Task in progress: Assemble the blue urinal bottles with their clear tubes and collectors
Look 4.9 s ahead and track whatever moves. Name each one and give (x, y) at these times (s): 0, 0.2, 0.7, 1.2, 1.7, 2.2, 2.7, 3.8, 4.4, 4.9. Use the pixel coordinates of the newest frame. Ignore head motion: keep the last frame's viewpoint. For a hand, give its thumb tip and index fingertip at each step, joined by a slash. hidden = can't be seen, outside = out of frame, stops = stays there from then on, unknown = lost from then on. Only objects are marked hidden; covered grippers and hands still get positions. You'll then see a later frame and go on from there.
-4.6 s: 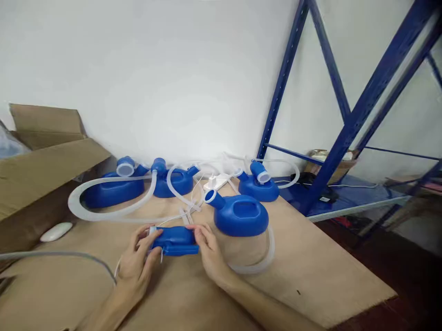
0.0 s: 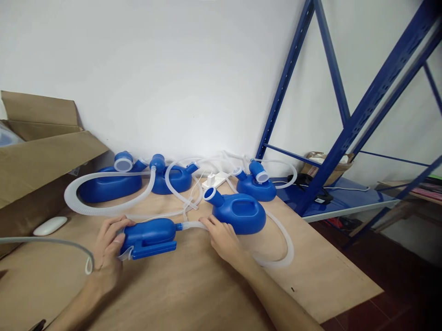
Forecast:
small blue collector cup with handle: hidden (146, 240) (148, 240) (150, 246) (151, 248) (148, 246) (148, 249) hidden (144, 239) (139, 232)
clear corrugated tube with cap: (289, 255) (291, 254) (292, 256) (293, 262) (294, 264) (293, 263) (294, 261) (289, 262) (284, 258) (285, 256)
right hand: (219, 233)/(200, 221) (203, 236)/(201, 225) (196, 234)/(199, 228) (196, 238)/(199, 235) (189, 241)/(197, 241) (188, 240)/(201, 243) (190, 243)/(190, 238) (190, 254)/(191, 255) (191, 255)/(190, 258) (188, 233)/(188, 237)

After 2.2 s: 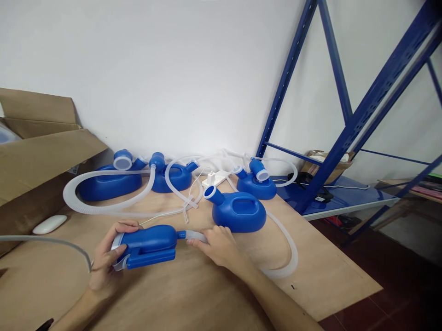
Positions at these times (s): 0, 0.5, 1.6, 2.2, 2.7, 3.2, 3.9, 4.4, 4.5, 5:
small blue collector cup with handle: (148, 245) (148, 247) hidden (144, 237) (139, 231) (139, 231) (154, 244) (148, 239) stops
clear corrugated tube with cap: (294, 262) (294, 260) (291, 261) (286, 257) (286, 255) (287, 254) (299, 267) (296, 262) (297, 262) (297, 266)
right hand: (188, 238)/(201, 242) (191, 241)/(191, 236) (190, 252)/(192, 254) (192, 253)/(191, 256) (188, 231)/(188, 236) (202, 222)/(195, 224) (187, 236)/(178, 252) (185, 232)/(182, 243) (183, 234)/(184, 248) (183, 237)/(185, 254)

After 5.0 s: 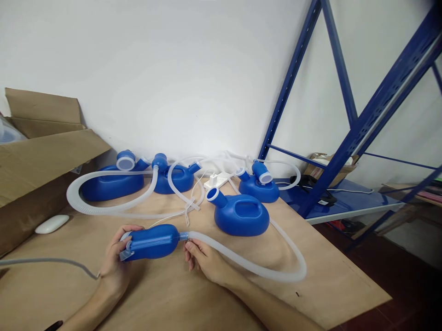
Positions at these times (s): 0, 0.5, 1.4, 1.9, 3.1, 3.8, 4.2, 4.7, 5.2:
small blue collector cup with handle: (152, 243) (155, 244) (159, 251) (158, 252) (157, 241) (164, 251) (168, 255) (178, 249) (178, 249)
clear corrugated tube with cap: (303, 272) (303, 273) (302, 272) (300, 273) (304, 271) (304, 282) (303, 287) (308, 295) (284, 313)
left hand: (134, 234)/(137, 231) (134, 239)/(138, 234) (136, 249)/(140, 242) (136, 250)/(141, 242) (134, 235)/(138, 232) (147, 235)/(152, 235) (155, 239)/(160, 239) (167, 224)/(171, 202) (198, 198)/(201, 188)
right hand: (185, 240)/(187, 257) (187, 239)/(187, 255) (187, 241)/(188, 262) (186, 240)/(184, 259) (187, 238)/(189, 254) (189, 219)/(192, 232) (189, 216)/(182, 209) (198, 217)/(183, 217) (226, 191)/(220, 182)

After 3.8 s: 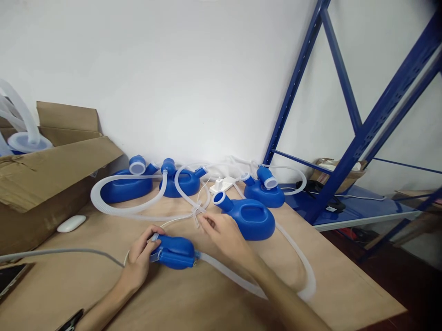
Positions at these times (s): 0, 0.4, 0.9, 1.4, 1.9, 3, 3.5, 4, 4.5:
small blue collector cup with handle: (174, 252) (178, 256) (188, 250) stops
blue urinal bottle: (249, 220) (249, 220) (249, 220) (246, 221) (242, 222) (244, 232) stops
clear corrugated tube with cap: (311, 286) (311, 293) (315, 297) (291, 317) (246, 303) (236, 289) (239, 291) (241, 293) (237, 289)
left hand: (158, 237)/(162, 237) (165, 240)/(169, 241) (176, 226)/(181, 205) (205, 202)/(208, 192) (215, 200)/(215, 195) (228, 204)/(216, 201) (225, 201)/(219, 198) (225, 201)/(218, 197) (227, 204)/(220, 198)
right hand: (198, 222)/(200, 235) (196, 219)/(190, 212) (206, 219)/(192, 219) (232, 195)/(226, 187) (240, 199)/(239, 202) (232, 206)/(244, 213) stops

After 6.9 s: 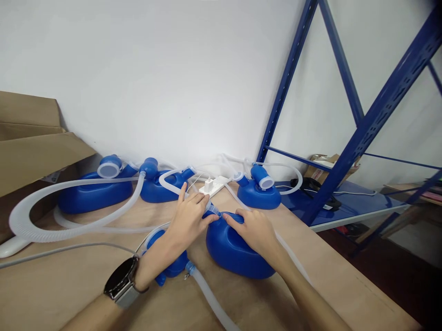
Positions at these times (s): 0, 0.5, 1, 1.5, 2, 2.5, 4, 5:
blue urinal bottle: (237, 247) (237, 246) (239, 244) (240, 245) (241, 246) (241, 245) (246, 239) (235, 259)
left hand: (217, 213)/(212, 203) (216, 219)/(215, 199) (207, 216)/(198, 207) (206, 217)/(195, 209) (206, 216)/(195, 210) (208, 216)/(199, 206) (218, 222)/(210, 196) (223, 203)/(214, 183)
right hand: (225, 213)/(238, 224) (225, 213)/(237, 224) (227, 210)/(239, 222) (228, 210)/(238, 220) (228, 209)/(238, 222) (228, 210)/(237, 220) (238, 202)/(252, 219) (233, 202)/(241, 224)

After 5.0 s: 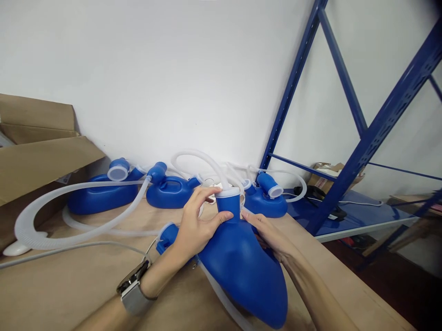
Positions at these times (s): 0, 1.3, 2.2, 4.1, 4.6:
small blue collector cup with handle: (168, 240) (168, 240) (168, 240) (173, 251) (175, 237)
blue urinal bottle: (242, 267) (236, 268) (228, 263) (219, 229) (221, 229)
left hand: (230, 210)/(222, 190) (225, 208)/(222, 189) (217, 212)/(217, 190) (162, 266)/(183, 224) (168, 249)/(186, 222)
right hand: (240, 209)/(247, 232) (233, 215)/(231, 215) (215, 225)/(217, 197) (230, 219)/(230, 204) (231, 223)/(231, 203)

